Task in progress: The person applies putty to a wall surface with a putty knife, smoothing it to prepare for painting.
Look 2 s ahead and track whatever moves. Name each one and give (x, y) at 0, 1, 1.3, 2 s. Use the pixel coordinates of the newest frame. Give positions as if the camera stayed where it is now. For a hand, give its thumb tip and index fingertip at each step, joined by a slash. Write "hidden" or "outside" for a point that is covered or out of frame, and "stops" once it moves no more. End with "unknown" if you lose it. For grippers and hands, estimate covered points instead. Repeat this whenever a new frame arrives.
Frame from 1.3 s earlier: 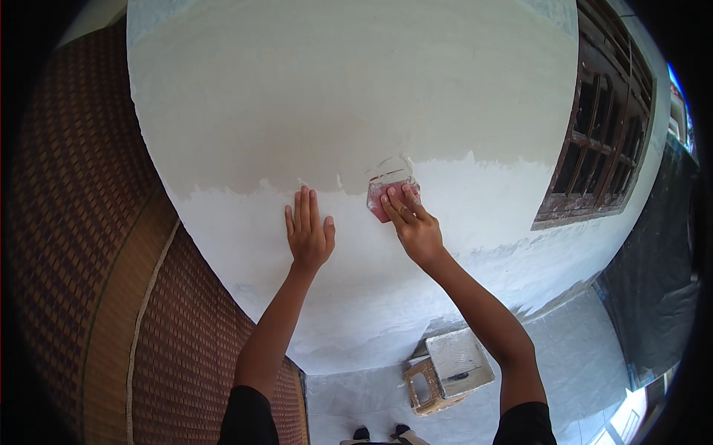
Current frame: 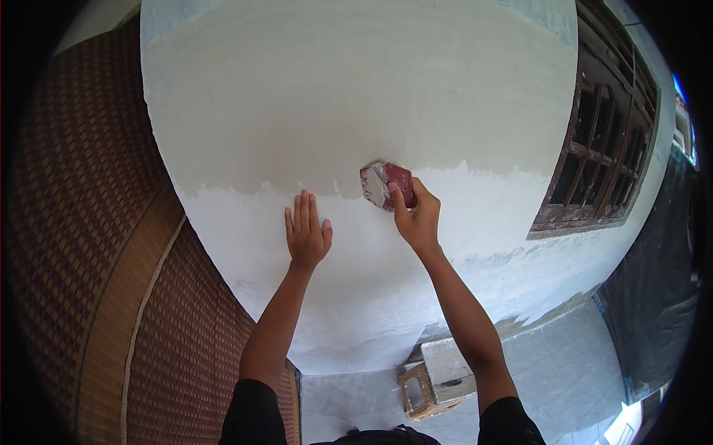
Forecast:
red putty scraper: (387, 186) (387, 187) (457, 173) (433, 170)
right hand: (395, 186)/(396, 184) (400, 186)/(402, 183) (466, 172)/(464, 173) (443, 170)/(444, 168)

